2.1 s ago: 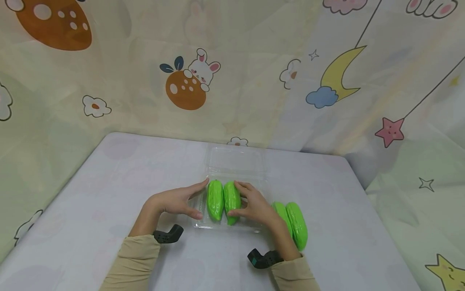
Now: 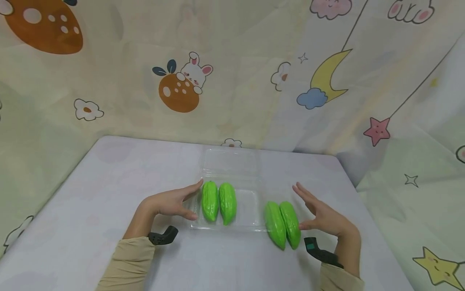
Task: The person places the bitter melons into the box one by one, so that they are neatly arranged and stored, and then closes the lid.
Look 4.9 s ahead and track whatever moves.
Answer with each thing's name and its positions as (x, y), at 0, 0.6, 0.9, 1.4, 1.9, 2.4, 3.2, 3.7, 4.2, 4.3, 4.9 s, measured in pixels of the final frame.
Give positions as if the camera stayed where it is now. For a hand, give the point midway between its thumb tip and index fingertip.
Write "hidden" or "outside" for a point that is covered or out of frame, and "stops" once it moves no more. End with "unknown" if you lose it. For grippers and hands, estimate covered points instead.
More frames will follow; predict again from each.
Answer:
green bitter melon: (291, 223) (290, 222) (288, 213) (287, 212) (287, 212) (288, 211) (289, 210) (289, 205) (284, 198) (282, 197) (267, 193)

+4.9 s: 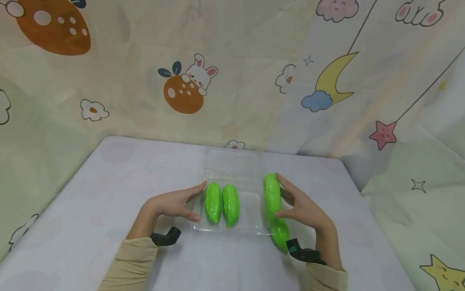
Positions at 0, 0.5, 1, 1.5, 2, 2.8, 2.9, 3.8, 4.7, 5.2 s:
green bitter melon: (272, 196) (260, 195) (255, 195) (251, 196) (247, 197) (247, 200) (247, 200) (247, 201) (246, 203) (245, 204)
right hand: (277, 195) (265, 194) (259, 194) (254, 195) (251, 196) (250, 199) stops

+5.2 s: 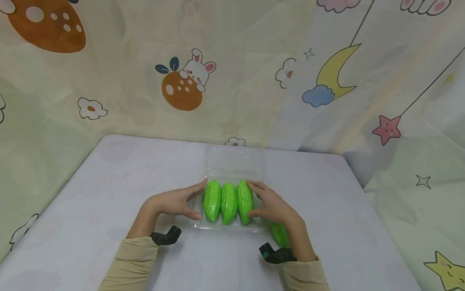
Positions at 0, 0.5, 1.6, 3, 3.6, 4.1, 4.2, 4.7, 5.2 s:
green bitter melon: (279, 232) (279, 232) (279, 232) (279, 232) (279, 232) (279, 232) (279, 232) (279, 232) (280, 220)
right hand: (248, 199) (248, 199) (248, 201) (248, 203) (252, 197) (270, 190) (273, 190) (279, 199) (279, 202)

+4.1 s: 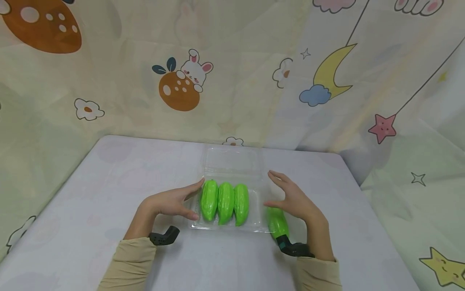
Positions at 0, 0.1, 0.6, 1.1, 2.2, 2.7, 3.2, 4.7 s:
green bitter melon: (278, 223) (278, 223) (278, 223) (278, 218) (276, 213) (276, 212) (277, 210) (279, 201)
right hand: (268, 189) (271, 189) (277, 198) (277, 201) (276, 208) (279, 207) (278, 206) (283, 199)

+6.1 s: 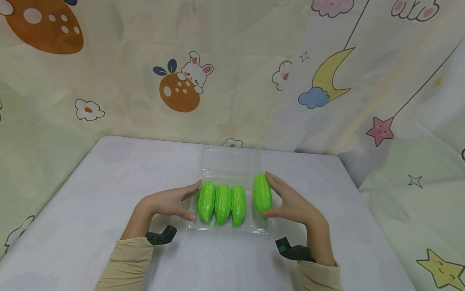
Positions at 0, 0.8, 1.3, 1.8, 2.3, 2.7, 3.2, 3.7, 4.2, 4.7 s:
green bitter melon: (262, 195) (257, 200) (254, 203) (253, 204) (253, 205) (253, 204) (253, 208) stops

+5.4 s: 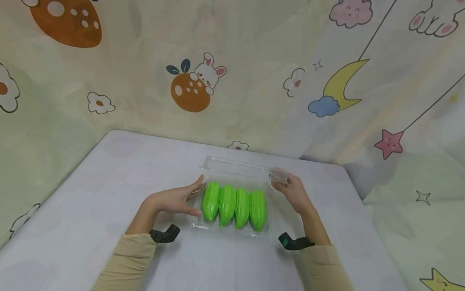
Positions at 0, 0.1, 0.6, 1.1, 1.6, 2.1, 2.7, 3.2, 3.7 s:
clear plastic box with hinged lid: (235, 199) (236, 201) (235, 203) (235, 205) (235, 207) (234, 209) stops
left hand: (204, 193) (204, 190) (202, 181) (201, 184) (199, 198) (195, 213) (196, 219) stops
right hand: (273, 177) (274, 180) (275, 187) (275, 195) (278, 220) (276, 224) stops

